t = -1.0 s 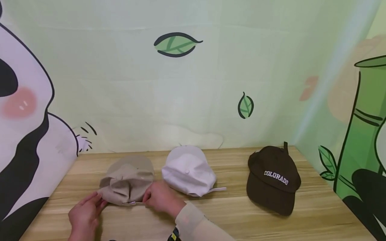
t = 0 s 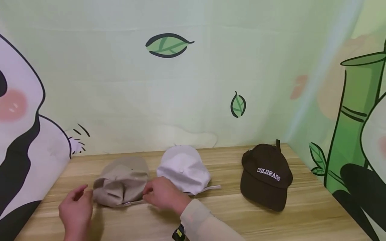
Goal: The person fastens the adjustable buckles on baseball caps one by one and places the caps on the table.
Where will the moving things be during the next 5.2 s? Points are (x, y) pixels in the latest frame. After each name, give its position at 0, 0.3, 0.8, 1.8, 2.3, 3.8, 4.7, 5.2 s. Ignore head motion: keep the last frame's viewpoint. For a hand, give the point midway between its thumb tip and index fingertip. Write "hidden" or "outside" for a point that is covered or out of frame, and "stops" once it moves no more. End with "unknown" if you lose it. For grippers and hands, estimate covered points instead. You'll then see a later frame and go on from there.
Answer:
dark brown COLORADO baseball cap: (266, 176) (266, 176) (266, 176) (266, 176) (260, 175) (257, 171) (241, 151) (237, 156)
left hand: (96, 182) (103, 170) (131, 161) (179, 168) (191, 170) (187, 167) (186, 167) (186, 164)
right hand: (146, 190) (155, 178) (186, 164) (246, 143) (261, 148) (259, 137) (250, 134) (250, 140)

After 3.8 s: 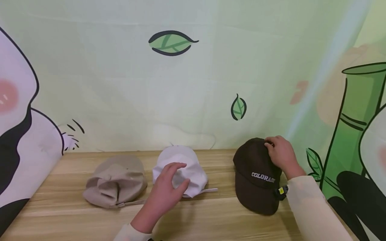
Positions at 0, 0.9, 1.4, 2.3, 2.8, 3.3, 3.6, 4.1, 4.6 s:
dark brown COLORADO baseball cap: (258, 175) (244, 155) (241, 161) (236, 185) (234, 192) (245, 193) (249, 180) (251, 168) (253, 164)
left hand: (186, 169) (185, 168) (185, 165) (203, 165) (202, 174) (206, 182) (213, 174) (220, 166) (222, 159)
right hand: (258, 140) (251, 137) (251, 144) (247, 159) (242, 164) (245, 166) (248, 160) (251, 153) (255, 168)

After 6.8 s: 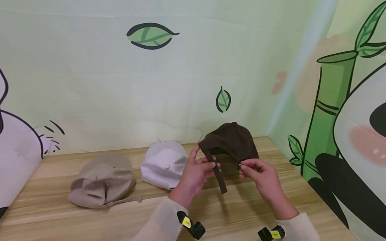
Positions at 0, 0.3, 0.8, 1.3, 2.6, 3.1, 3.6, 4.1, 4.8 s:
dark brown COLORADO baseball cap: (231, 141) (229, 140) (229, 140) (229, 139) (226, 142) (221, 144) (218, 145) stops
left hand: (205, 151) (203, 150) (207, 153) (205, 151) (201, 149) (201, 148) (199, 148) stops
right hand: (235, 162) (236, 161) (236, 158) (236, 157) (231, 163) (226, 163) (222, 164) stops

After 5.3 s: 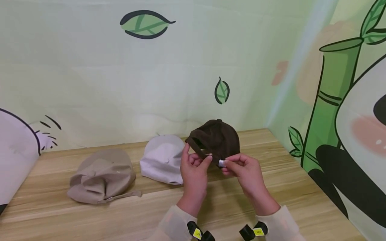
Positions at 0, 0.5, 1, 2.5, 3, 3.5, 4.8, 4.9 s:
left hand: (197, 146) (198, 147) (203, 149) stops

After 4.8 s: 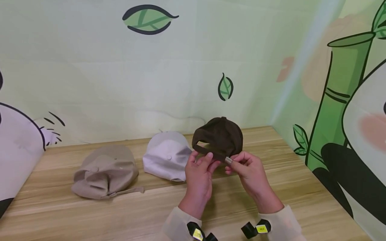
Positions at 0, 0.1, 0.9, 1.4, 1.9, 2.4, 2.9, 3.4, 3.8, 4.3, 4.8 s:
left hand: (205, 149) (206, 149) (213, 148) stops

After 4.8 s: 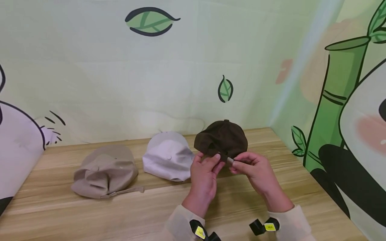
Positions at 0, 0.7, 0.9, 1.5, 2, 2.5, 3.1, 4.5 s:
dark brown COLORADO baseball cap: (221, 139) (223, 140) (223, 140) (223, 140) (223, 140) (223, 140) (223, 142) (229, 156)
left hand: (211, 149) (210, 151) (212, 151) (214, 152) (215, 153) (213, 152) (214, 153) (210, 165)
right hand: (228, 159) (229, 159) (229, 160) (232, 160) (227, 159) (227, 160) (226, 161) (235, 178)

